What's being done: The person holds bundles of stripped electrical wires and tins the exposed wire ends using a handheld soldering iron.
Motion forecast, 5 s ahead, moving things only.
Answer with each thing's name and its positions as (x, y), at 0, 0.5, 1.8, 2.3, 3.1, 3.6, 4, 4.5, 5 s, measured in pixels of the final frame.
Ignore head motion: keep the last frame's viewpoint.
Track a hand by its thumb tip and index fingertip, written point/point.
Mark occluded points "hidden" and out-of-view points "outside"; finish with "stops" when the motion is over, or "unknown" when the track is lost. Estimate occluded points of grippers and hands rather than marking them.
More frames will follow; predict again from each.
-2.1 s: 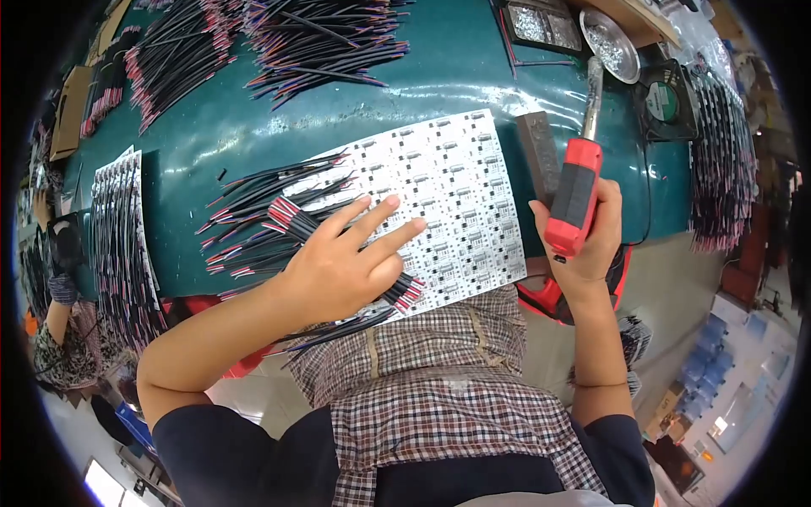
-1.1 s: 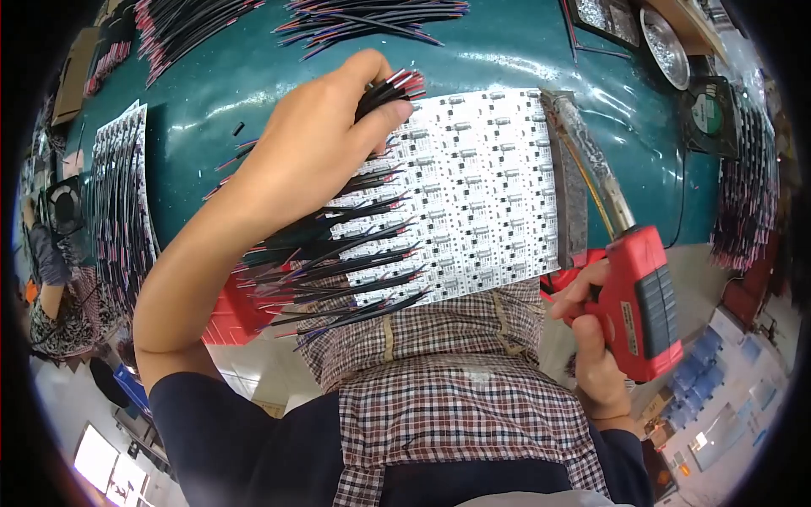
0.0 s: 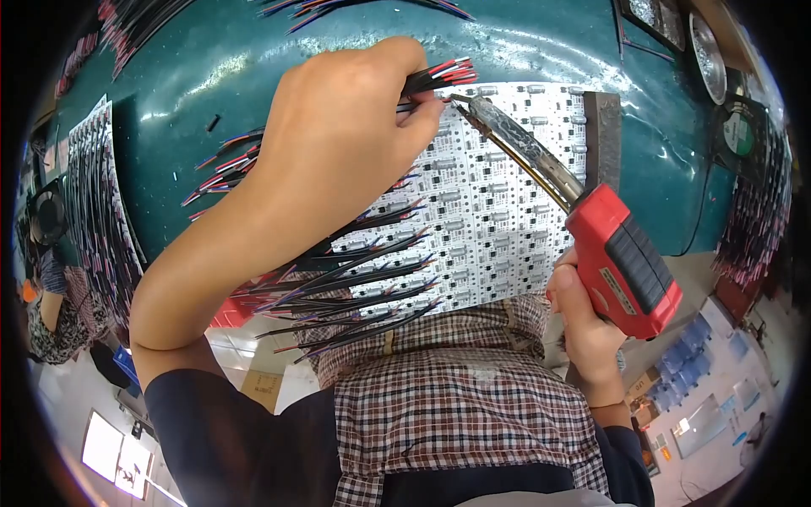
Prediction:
red soldering gun: (598, 222) (612, 226) (608, 225) (614, 229) (619, 239) (626, 248) (609, 258) (591, 238) (604, 244)
bundle of black wires with stripped ends: (342, 120) (346, 119) (346, 112) (346, 113) (346, 111) (329, 74) (345, 164) (349, 156) (349, 156)
left hand: (434, 104)/(408, 83) (426, 103)/(406, 85) (425, 99)/(407, 83) (422, 102)/(409, 79) (424, 108)/(410, 77) (427, 43)/(406, 49) (439, 137)/(424, 121) (434, 134)/(411, 118) (435, 136)/(414, 117)
right hand: (553, 269)/(559, 263) (561, 275)/(575, 252) (560, 277)/(570, 261) (565, 280)/(577, 256) (566, 286)/(580, 271) (579, 288)/(587, 279) (564, 300)/(574, 282) (542, 294)/(551, 267) (562, 290)/(573, 270)

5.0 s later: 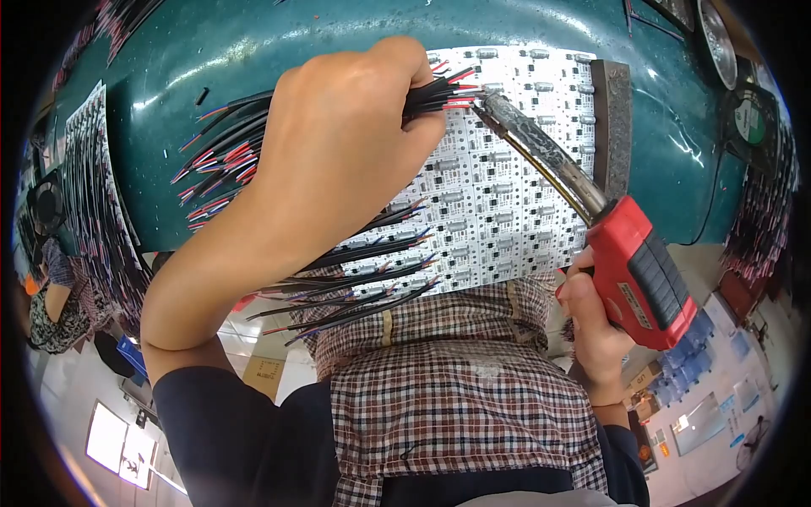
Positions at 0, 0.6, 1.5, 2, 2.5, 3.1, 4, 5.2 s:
red soldering gun: (617, 229) (608, 234) (621, 246) (630, 252) (610, 261) (599, 248) (604, 263) (621, 273)
bundle of black wires with stripped ends: (340, 127) (338, 121) (336, 118) (331, 102) (346, 156) (349, 156) (346, 154) (333, 116)
left hand: (434, 106)/(410, 85) (437, 105)/(410, 88) (437, 102)/(403, 90) (428, 77)/(402, 73) (440, 138)/(414, 124) (437, 136)/(409, 128) (437, 136)/(418, 125) (424, 92)/(408, 73)
right hand: (572, 277)/(583, 256) (562, 282)/(571, 265) (567, 286)/(574, 286) (578, 290)/(586, 287) (563, 303)/(573, 286) (544, 300)/(558, 274) (563, 300)/(566, 296) (570, 305)/(571, 306)

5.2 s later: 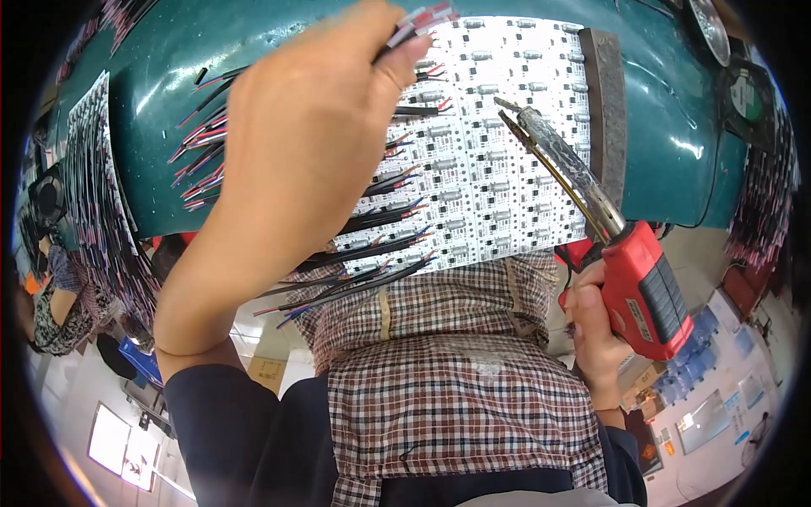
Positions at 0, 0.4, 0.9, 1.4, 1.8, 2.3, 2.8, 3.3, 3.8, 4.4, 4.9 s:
red soldering gun: (629, 252) (628, 257) (601, 256) (586, 246) (599, 253) (608, 252) (592, 254) (600, 263) (603, 266) (622, 265) (615, 275)
bundle of black wires with stripped ends: (323, 86) (336, 149) (342, 163) (345, 163) (346, 162) (348, 162) (348, 160) (347, 158) (349, 157) (345, 156) (351, 185)
left hand: (413, 59)/(398, 45) (420, 114)/(403, 109) (426, 141)/(403, 131) (423, 143)/(406, 130) (420, 143)/(407, 129) (420, 145)/(409, 128) (424, 144)/(413, 126) (427, 139)/(413, 126) (431, 141)/(418, 125) (430, 136)/(415, 127) (429, 155)/(418, 148)
right hand: (577, 287)/(578, 290) (579, 291)/(579, 297) (558, 300)/(565, 279) (539, 296)/(549, 270) (546, 300)/(560, 269) (556, 296)/(562, 284) (542, 303)/(556, 273) (549, 307)/(562, 278) (548, 311)/(561, 283) (569, 299)/(575, 298) (564, 309)/(571, 300)

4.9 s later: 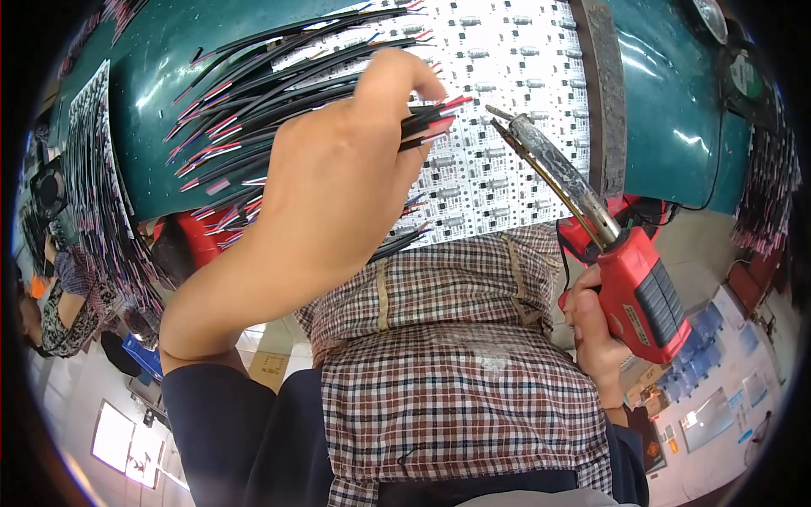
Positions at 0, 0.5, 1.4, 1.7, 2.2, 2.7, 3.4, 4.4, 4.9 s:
red soldering gun: (626, 256) (613, 259) (607, 252) (599, 255) (602, 259) (588, 260) (623, 261) (583, 262) (590, 268)
bundle of black wires with stripped ends: (342, 155) (346, 170) (348, 169) (349, 164) (348, 162) (348, 153) (337, 141) (355, 179) (356, 173)
left hand: (425, 122)/(413, 115) (429, 143)/(417, 132) (423, 148)/(412, 132) (437, 143)/(417, 130) (436, 142)/(415, 129) (440, 140)/(422, 121) (415, 113)/(409, 102) (422, 168)/(411, 159) (431, 162)/(412, 155)
right hand: (573, 293)/(581, 284) (567, 299)/(577, 277) (551, 302)/(562, 274) (548, 302)/(560, 271) (552, 305)/(566, 276) (543, 305)/(552, 279) (572, 295)/(578, 296) (538, 306)/(547, 279) (544, 307)/(552, 283)

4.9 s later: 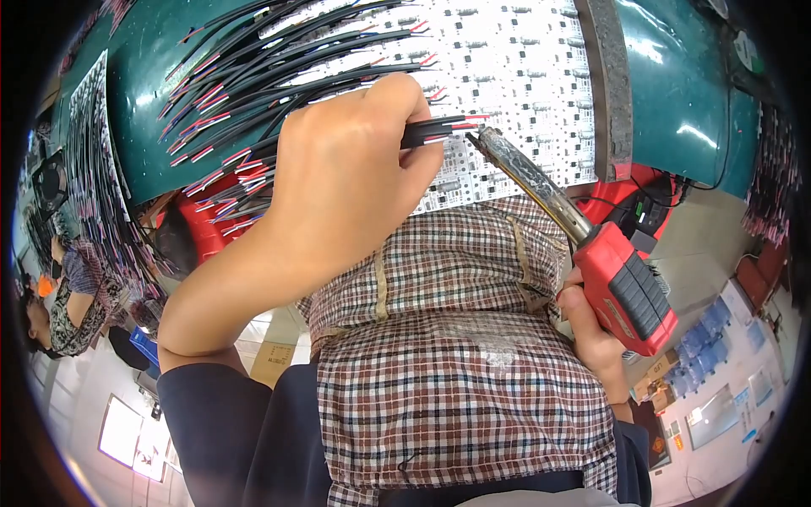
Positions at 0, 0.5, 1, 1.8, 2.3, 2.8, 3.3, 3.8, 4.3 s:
red soldering gun: (602, 251) (604, 254) (596, 255) (627, 260) (603, 267) (591, 258) (596, 265) (602, 270) (589, 270)
bundle of black wires with stripped ends: (347, 147) (350, 146) (351, 140) (345, 117) (349, 178) (350, 186) (350, 181) stops
left hand: (427, 134)/(406, 125) (433, 132)/(411, 126) (439, 134)/(419, 122) (427, 95)/(413, 81) (441, 157)/(415, 152) (443, 159)/(413, 163) (442, 153)/(415, 157) (436, 155)/(415, 157) (436, 160)/(418, 156)
right hand: (553, 293)/(562, 267) (552, 298)/(563, 270) (550, 299)/(561, 272) (577, 292)/(589, 288) (553, 308)/(566, 280) (549, 303)/(559, 279) (550, 306)/(563, 281) (550, 311)/(563, 285) (546, 311)/(559, 288)

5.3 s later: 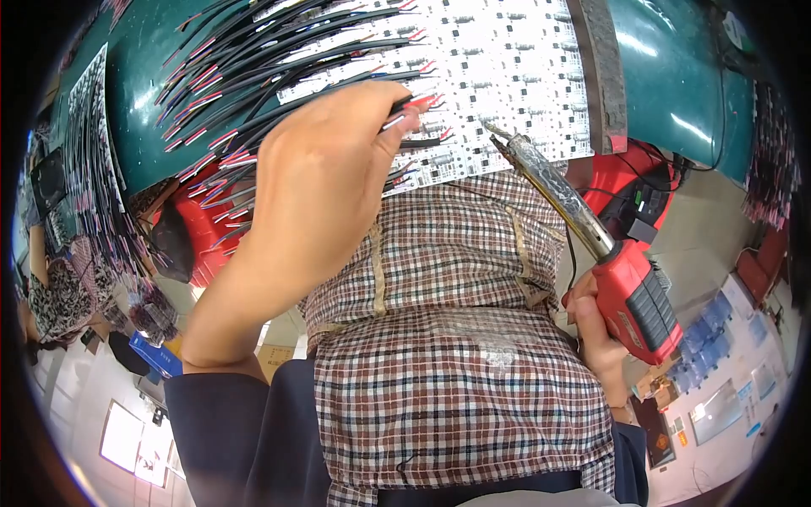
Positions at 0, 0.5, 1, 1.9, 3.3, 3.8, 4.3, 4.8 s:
red soldering gun: (620, 267) (599, 274) (590, 268) (592, 269) (590, 277) (591, 274) (582, 277) (593, 278)
bundle of black wires with stripped ends: (327, 146) (348, 194) (347, 202) (345, 197) (349, 194) stops
left hand: (400, 118)/(400, 109) (421, 178)/(414, 167) (421, 178)/(417, 169) (427, 178)/(410, 170) (429, 174)/(414, 167) (438, 172)/(415, 167) stops
right hand: (560, 308)/(573, 280) (552, 312)/(566, 285) (548, 311)/(558, 282) (546, 310)/(557, 289) (546, 315)/(559, 289) (543, 314)/(554, 289) (544, 313)/(556, 293) (546, 315)/(560, 292)

